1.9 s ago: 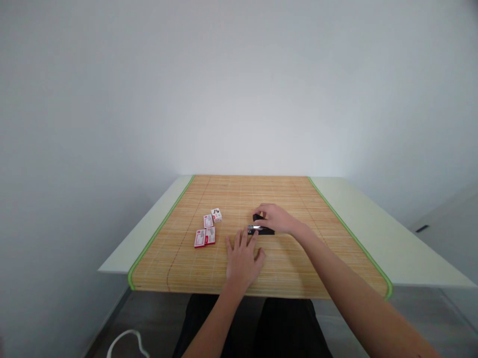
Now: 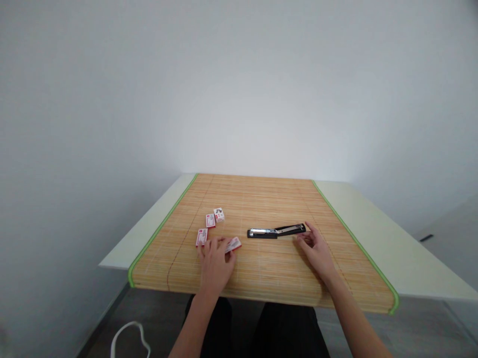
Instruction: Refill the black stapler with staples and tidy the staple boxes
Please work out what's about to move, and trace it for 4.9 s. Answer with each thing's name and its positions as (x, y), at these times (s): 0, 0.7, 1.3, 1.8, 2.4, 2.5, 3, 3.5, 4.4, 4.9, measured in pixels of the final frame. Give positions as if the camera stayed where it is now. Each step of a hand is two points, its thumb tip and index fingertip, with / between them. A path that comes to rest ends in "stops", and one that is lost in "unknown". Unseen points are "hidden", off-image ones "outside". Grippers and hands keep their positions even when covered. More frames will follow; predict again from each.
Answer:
red and white staple box: (233, 245) (263, 251) (266, 252) (270, 252) (260, 254) (259, 254) (262, 252) (269, 252) (264, 255) (264, 254)
strip of staples: hidden hidden hidden hidden (259, 251) (259, 251) (267, 243) (281, 250) (268, 251) (259, 229)
left hand: (230, 251)/(233, 240) (256, 257)/(255, 245) (261, 260)/(259, 246) (252, 260)/(251, 248) (252, 260)/(252, 248) (252, 260)/(252, 248) (252, 260)/(252, 248) (253, 261)/(252, 247) (258, 263)/(256, 252) (253, 241)/(251, 228)
right hand: (299, 238)/(307, 223) (284, 256)/(282, 251) (277, 258)/(277, 242) (287, 260)/(283, 249) (264, 255)/(257, 254) (263, 256)/(259, 255) (274, 253)/(271, 247) (287, 256)/(287, 252) (272, 255)/(273, 254) (264, 230)/(263, 228)

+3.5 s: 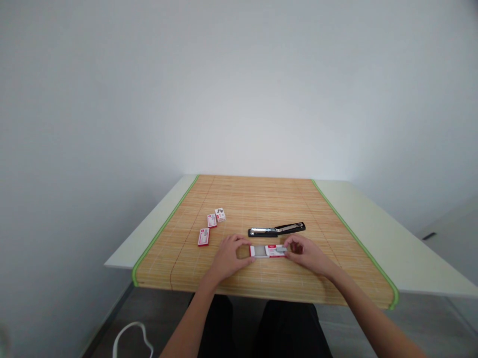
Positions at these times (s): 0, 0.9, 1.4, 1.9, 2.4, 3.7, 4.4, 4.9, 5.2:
black stapler: (276, 231) (276, 231) (276, 231) (276, 231) (276, 231) (267, 231) (273, 232) stops
red and white staple box: (270, 251) (264, 253) (264, 253) (264, 253) (264, 253) (264, 253) (266, 253) (254, 241) (254, 243)
strip of staples: (282, 249) (268, 249) (260, 228) (257, 229) (257, 229) hidden hidden hidden hidden
left hand: (254, 259)/(253, 246) (259, 261)/(257, 251) (254, 240)/(251, 227) (254, 238)/(252, 229) (254, 238)/(252, 229) (255, 239)/(254, 230) (259, 245)/(260, 231) (262, 246)/(256, 230) (256, 255)/(255, 236)
right hand: (287, 254)/(287, 250) (272, 253)/(273, 252) (265, 229)/(263, 226) (263, 230)/(261, 227) (263, 232)/(262, 229) (276, 227)/(272, 219) (277, 238)/(273, 227) (278, 239)/(279, 226) (281, 249)/(283, 229)

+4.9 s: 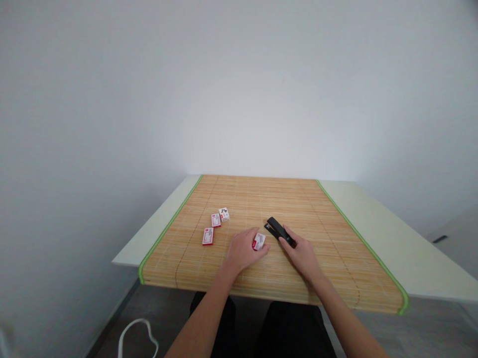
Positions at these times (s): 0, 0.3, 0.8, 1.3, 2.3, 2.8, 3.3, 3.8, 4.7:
red and white staple box: (258, 242) (259, 244) (260, 242) (267, 243) (274, 247) stops
red and white staple box: (208, 236) (208, 236) (208, 236) (208, 236) (208, 236) (208, 236) (255, 238) (267, 242) (270, 244)
left hand: (267, 246)/(261, 230) (260, 256)/(259, 236) (265, 254)/(257, 235) (273, 257)/(265, 238) (256, 243)/(247, 225) (207, 247)/(206, 229) (256, 249)/(252, 231) (268, 254)/(267, 234) (274, 259)/(272, 236)
right hand: (283, 240)/(284, 226) (285, 250)/(287, 229) (283, 259)/(282, 235) stops

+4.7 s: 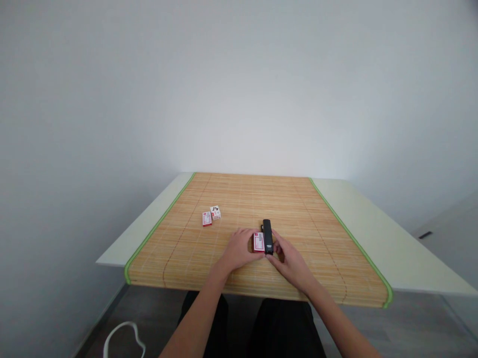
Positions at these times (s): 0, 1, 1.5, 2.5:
red and white staple box: (207, 218) (209, 224) (258, 238) (259, 240)
left hand: (264, 257)/(262, 234) (214, 228)/(208, 214) (262, 252)/(261, 227) (217, 210)/(214, 205)

